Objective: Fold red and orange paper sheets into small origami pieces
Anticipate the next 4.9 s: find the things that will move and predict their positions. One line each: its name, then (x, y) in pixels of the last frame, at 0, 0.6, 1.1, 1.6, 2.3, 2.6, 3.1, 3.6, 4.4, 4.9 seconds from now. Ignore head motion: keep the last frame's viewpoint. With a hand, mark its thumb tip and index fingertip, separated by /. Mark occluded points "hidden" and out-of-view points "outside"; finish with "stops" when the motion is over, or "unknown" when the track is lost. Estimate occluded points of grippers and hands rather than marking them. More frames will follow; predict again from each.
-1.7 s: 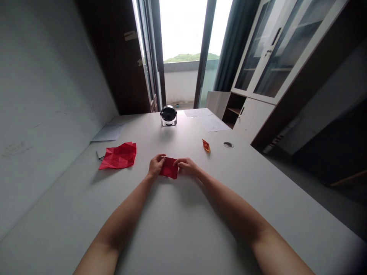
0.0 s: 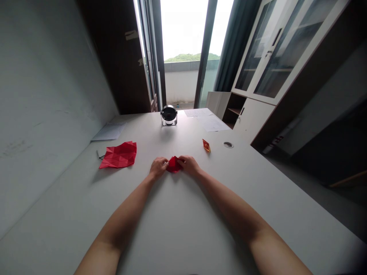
small folded red origami paper: (174, 164) (175, 166) (179, 165) (179, 165) (177, 169) (179, 168) (173, 153) (174, 159) (172, 162) (174, 163)
left hand: (168, 163)/(170, 164) (168, 166)/(175, 158) (173, 168)/(177, 162) (175, 169)/(177, 161) (170, 163)/(173, 161) (170, 165)/(172, 165) (164, 156)/(165, 156) (168, 159)/(168, 155) (168, 163)/(168, 164) (170, 164)/(167, 166)
right hand: (179, 161)/(178, 162) (178, 163)/(178, 161) (183, 158)/(184, 157) (188, 157)/(187, 157) (179, 159)/(181, 159) (181, 157)/(182, 158) (178, 159)/(176, 156) (181, 159)/(178, 159) (177, 163)/(178, 166) (178, 161)/(181, 163)

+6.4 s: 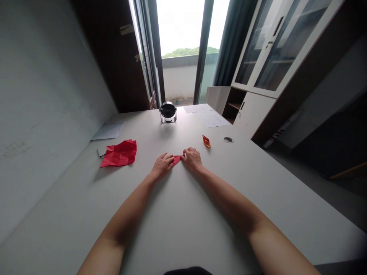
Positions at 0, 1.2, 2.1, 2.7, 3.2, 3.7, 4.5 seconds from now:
small folded red origami paper: (176, 160) (175, 159) (172, 161) (167, 156) (172, 158) stops
left hand: (172, 164)/(176, 159) (172, 162)/(175, 159) (168, 161)/(172, 158) (167, 155)/(169, 155) (168, 156)/(170, 150) (170, 157)/(172, 151) (168, 158)/(172, 154)
right hand: (181, 156)/(184, 154) (178, 158)/(177, 156) (176, 158)/(175, 159) (172, 160)/(172, 152) (176, 155)/(178, 152) (178, 156)/(175, 153) (177, 156)/(176, 156)

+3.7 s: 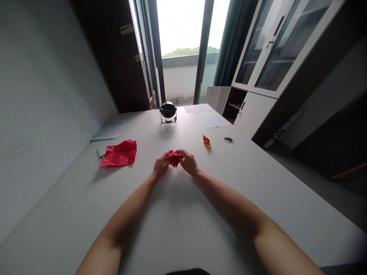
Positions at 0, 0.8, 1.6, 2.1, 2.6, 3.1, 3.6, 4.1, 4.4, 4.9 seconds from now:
left hand: (171, 157)/(172, 151) (168, 158)/(172, 154) (171, 159)/(171, 149) (168, 155)/(170, 154) (166, 154)/(168, 153) (171, 158)/(171, 159) (173, 159)/(173, 161) (167, 154)/(168, 156) (165, 153)/(167, 155) (169, 156)/(170, 159)
right hand: (179, 156)/(175, 153) (177, 156)/(176, 157) (176, 157)/(176, 155) (175, 160)/(176, 161) (175, 161)/(173, 158) (177, 156)/(177, 158) (178, 153)/(180, 157) (177, 155)/(178, 156) (180, 153)/(178, 157) (176, 158)/(176, 150)

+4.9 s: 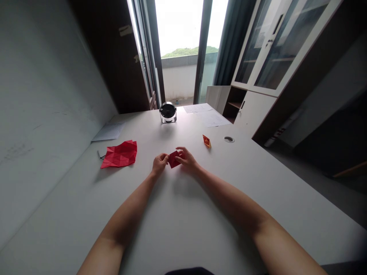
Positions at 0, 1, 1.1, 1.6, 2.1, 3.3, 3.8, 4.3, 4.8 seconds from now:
right hand: (176, 158)/(176, 150) (176, 159)/(179, 158) (176, 158)/(179, 158) (176, 159)/(177, 159) (178, 153)/(179, 160) (174, 162)/(173, 162) (175, 162)/(172, 159) (175, 162)/(174, 162) (177, 157)/(177, 157)

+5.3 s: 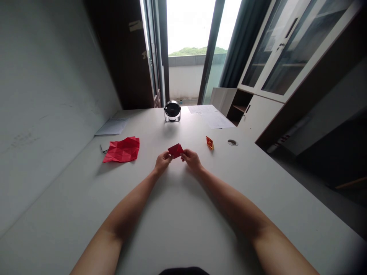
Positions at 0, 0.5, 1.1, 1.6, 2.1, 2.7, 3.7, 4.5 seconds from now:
small folded red origami paper: (175, 151) (175, 152) (176, 153) (176, 154) (176, 158) (174, 159) (176, 157) (179, 157)

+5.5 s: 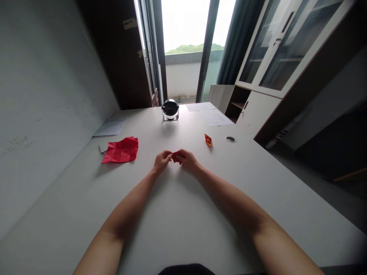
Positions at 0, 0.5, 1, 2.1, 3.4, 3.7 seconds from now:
left hand: (173, 155)/(173, 155) (173, 156)/(173, 155) (172, 155)/(172, 155) (169, 154)/(170, 155) (163, 151)/(164, 152) (163, 150)/(163, 150)

